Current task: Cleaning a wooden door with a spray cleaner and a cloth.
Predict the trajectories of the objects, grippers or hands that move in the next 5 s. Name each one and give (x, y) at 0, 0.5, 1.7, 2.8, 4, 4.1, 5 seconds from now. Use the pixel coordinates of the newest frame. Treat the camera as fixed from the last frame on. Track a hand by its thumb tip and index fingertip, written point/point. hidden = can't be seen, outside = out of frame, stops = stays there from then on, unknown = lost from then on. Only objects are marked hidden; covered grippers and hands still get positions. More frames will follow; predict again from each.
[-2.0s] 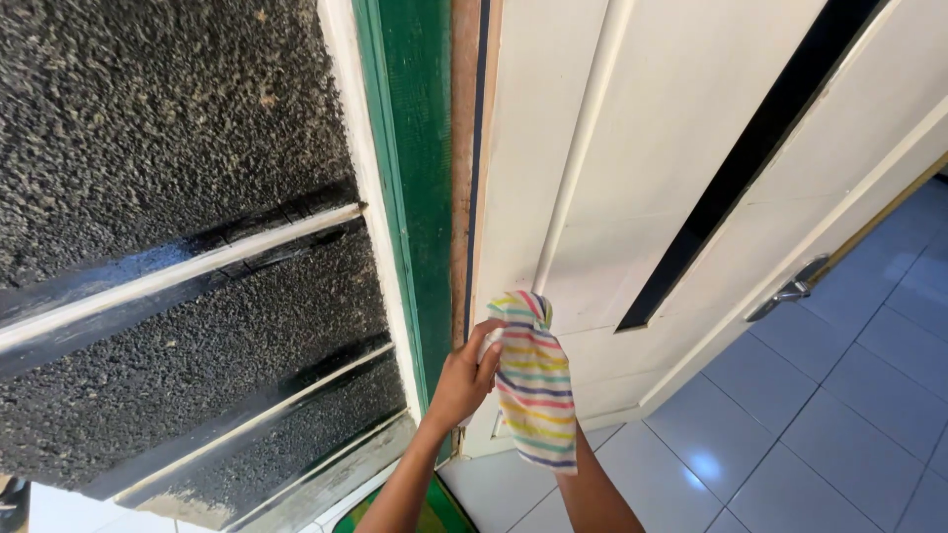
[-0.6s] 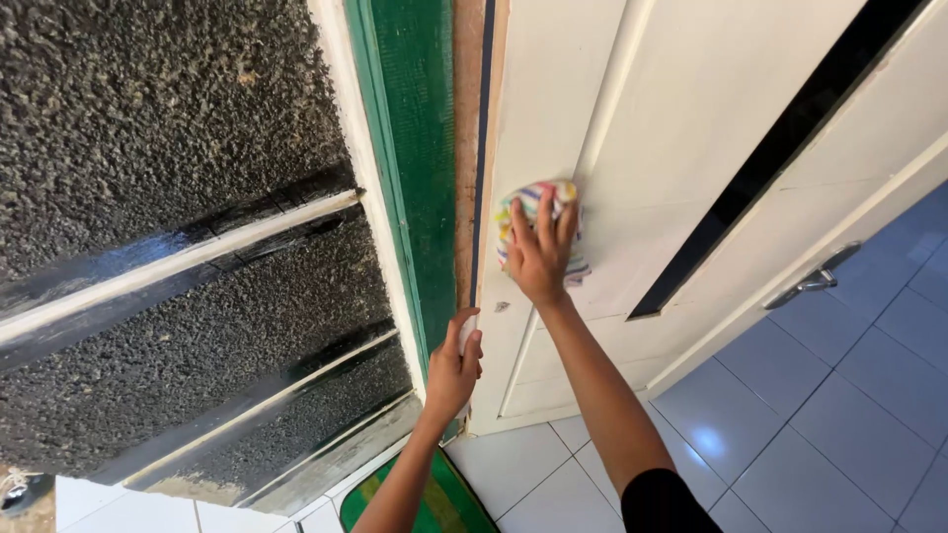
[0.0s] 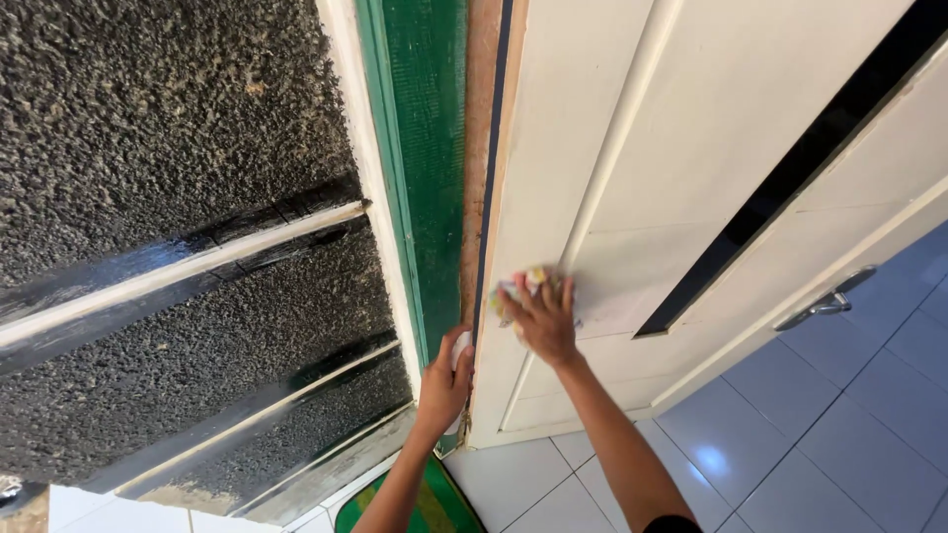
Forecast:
striped multicolored cloth: (530, 293) (542, 241) (522, 293) (504, 309) (510, 247) (504, 259) (466, 407)
small white spray bottle: (461, 355) (461, 361) (450, 363) (405, 351) (414, 348) (415, 348) (429, 370)
left hand: (471, 349)/(468, 328) (471, 354)/(470, 332) (461, 358)/(458, 334) (416, 348)/(424, 324) (425, 347)/(435, 326) (426, 346)/(436, 325) (436, 370)/(446, 354)
right hand: (513, 311)/(498, 290) (516, 257)/(511, 236) (484, 309)/(471, 299) (471, 310)/(466, 295) (494, 265)/(474, 234) (487, 269)/(472, 243) (496, 374)/(476, 361)

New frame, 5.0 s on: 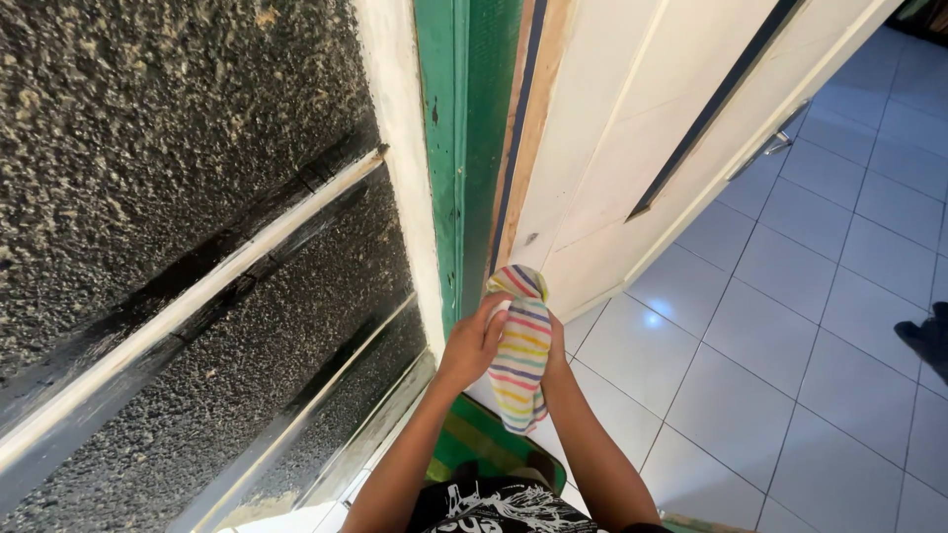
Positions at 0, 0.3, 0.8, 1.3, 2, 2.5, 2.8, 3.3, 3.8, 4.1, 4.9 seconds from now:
striped multicolored cloth: (520, 343) (518, 341) (535, 279) (536, 227) (588, 142) (542, 251) (552, 203) (540, 239) (546, 234) (576, 192) (567, 226)
small white spray bottle: (498, 315) (498, 311) (479, 313) (477, 312) (485, 312) (502, 304) (516, 313) (516, 335) (526, 352) (529, 355) (536, 371)
left hand: (506, 313)/(508, 295) (504, 311)/(506, 292) (485, 305)/(488, 286) (484, 305)/(485, 288) (491, 303)/(495, 287) (507, 296)/(505, 279) (520, 306)/(516, 289) (518, 321)/(512, 306) (526, 332)/(520, 317) (529, 336)/(523, 321) (537, 352)/(532, 339)
right hand: (539, 305)/(515, 299) (539, 300)/(513, 294) (552, 256)/(555, 245) (516, 243)/(514, 231) (566, 156)/(559, 129) (536, 273)/(519, 260) (549, 225)/(536, 213) (529, 262)/(515, 255) (534, 252)/(521, 250) (546, 217)/(555, 220) (529, 244)/(524, 237)

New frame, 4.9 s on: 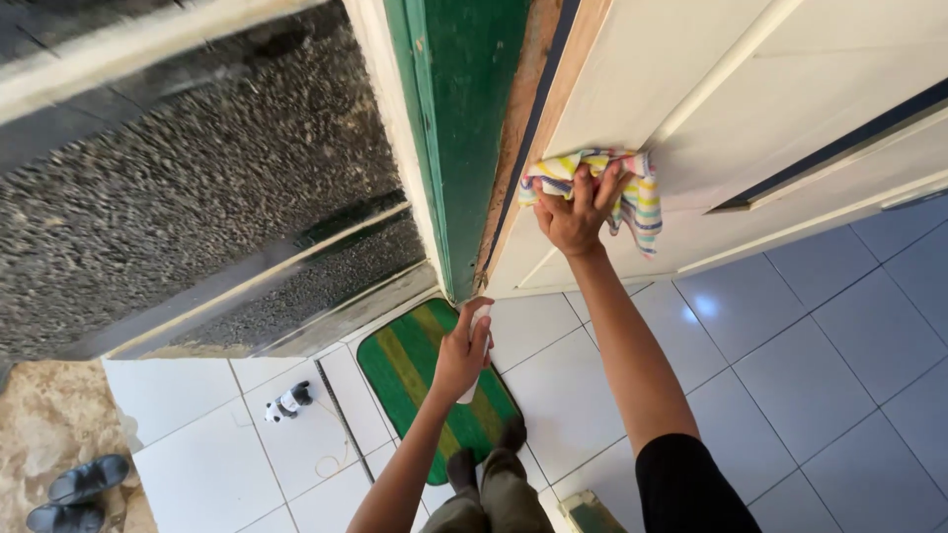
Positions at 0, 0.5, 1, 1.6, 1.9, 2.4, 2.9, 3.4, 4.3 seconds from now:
striped multicolored cloth: (595, 184) (568, 230) (554, 244) (531, 266) (537, 264) (563, 229) (580, 159) outside (596, 85)
small white spray bottle: (477, 341) (494, 334) (493, 330) (485, 334) (488, 345) (489, 358) (483, 336) (459, 287) (486, 261)
left hand: (487, 320)/(490, 303) (502, 316)/(505, 300) (500, 313)/(502, 299) (491, 315)/(494, 302) (494, 327)/(497, 314) (498, 337)/(502, 322) (493, 309)/(498, 288) (474, 240)/(490, 206) (494, 213)/(503, 171)
right hand: (538, 188)/(533, 177) (514, 229)/(520, 229) (510, 242)/(512, 238) (502, 270)/(495, 264) (517, 266)/(502, 258) (523, 236)/(518, 221) (529, 178)/(516, 153) (550, 22)/outside (537, 124)/(513, 80)

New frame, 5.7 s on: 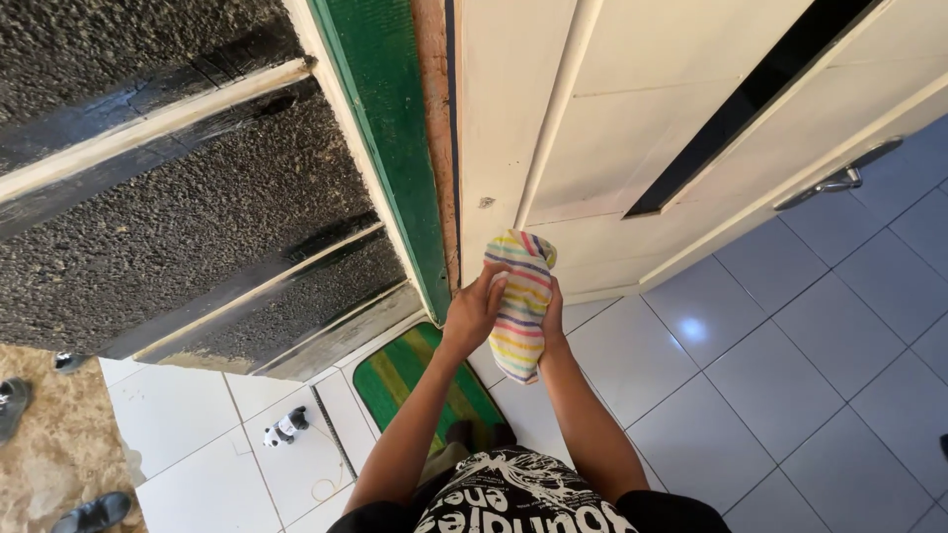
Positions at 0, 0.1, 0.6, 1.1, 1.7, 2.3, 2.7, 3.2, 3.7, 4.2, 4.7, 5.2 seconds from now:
striped multicolored cloth: (520, 301) (519, 300) (517, 310) (517, 314) (588, 191) (570, 220) (586, 205) (597, 179) (575, 221) (602, 153) (600, 177) (616, 161)
small white spray bottle: (496, 286) (494, 285) (492, 293) (483, 291) (570, 264) (556, 262) (571, 242) (581, 217) (558, 250) (588, 192) (585, 215) (607, 195)
left hand: (503, 280)/(506, 267) (500, 280)/(502, 268) (498, 288)/(501, 276) (504, 299)/(484, 257) (578, 271)/(588, 218) (555, 269)/(554, 223) (569, 244)/(567, 202) (577, 224)/(579, 175) (555, 257)/(552, 218) (583, 200)/(586, 148) (579, 223)/(585, 175) (601, 201)/(608, 150)
right hand: (548, 272)/(507, 259) (547, 273)/(507, 262) (546, 280)/(513, 259) (542, 278)/(533, 269) (570, 220)/(573, 197) (574, 238)/(552, 227) (592, 224)/(573, 214) (590, 205)/(587, 197) (567, 236)/(552, 227) (597, 182)/(584, 172) (599, 198)/(582, 189) (610, 187)/(610, 182)

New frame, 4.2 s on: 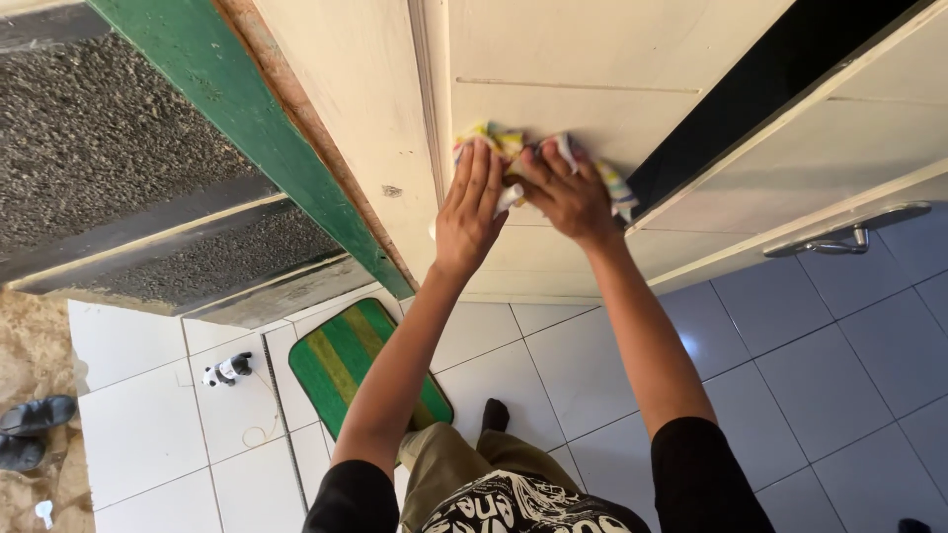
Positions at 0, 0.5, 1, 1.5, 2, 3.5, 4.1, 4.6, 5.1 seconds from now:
striped multicolored cloth: (530, 160) (534, 185) (551, 171) (573, 121) (531, 198) (565, 206) (564, 219) (551, 239) (546, 277)
small white spray bottle: (501, 201) (504, 224) (527, 209) (546, 170) (512, 228) (545, 244) (513, 230) (513, 250) (523, 265)
left hand: (501, 208)/(498, 152) (500, 232)/(506, 181) (525, 213)/(529, 159) (538, 180)/(549, 109) (500, 233)/(513, 191) (550, 250)/(560, 198) (536, 231)/(502, 184) (524, 267)/(517, 216) (537, 282)/(535, 227)
right hand: (525, 190)/(513, 177) (535, 208)/(515, 194) (545, 199)/(547, 193) (565, 154)/(565, 149) (539, 222)/(519, 206) (553, 239)/(562, 209) (569, 222)/(577, 199) (560, 249)/(561, 221) (577, 257)/(564, 238)

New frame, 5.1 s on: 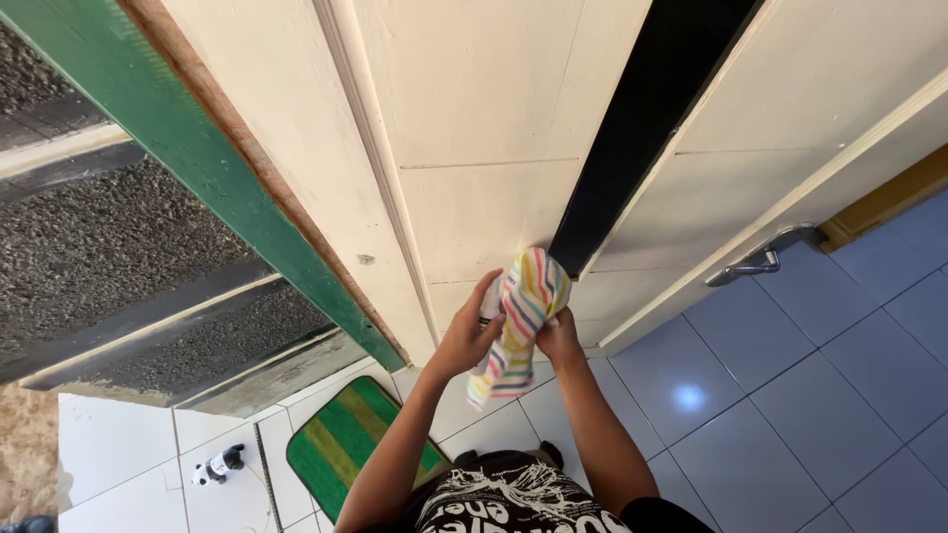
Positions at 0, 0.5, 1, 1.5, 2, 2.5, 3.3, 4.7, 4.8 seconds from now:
striped multicolored cloth: (521, 317) (526, 319) (542, 250) (535, 240) (529, 243) (522, 292) (531, 285) (491, 223) (471, 241)
small white spray bottle: (489, 303) (506, 309) (479, 306) (479, 301) (476, 301) (471, 308) (452, 320) (430, 345) (429, 348)
left hand: (503, 318)/(495, 268) (518, 310)/(516, 288) (493, 306)/(489, 278) (491, 303)/(488, 275) (489, 301)/(485, 273) (483, 308)/(478, 281) (466, 318)/(459, 292) (443, 344)/(436, 318) (443, 344)/(434, 320)
right hand: (547, 295)/(535, 279) (546, 300)/(529, 288) (551, 245)/(547, 228) (532, 235)/(538, 222) (541, 233)/(536, 227) (532, 291)/(518, 282) (526, 284)/(513, 282) (491, 226)/(478, 225) (475, 252)/(460, 247)

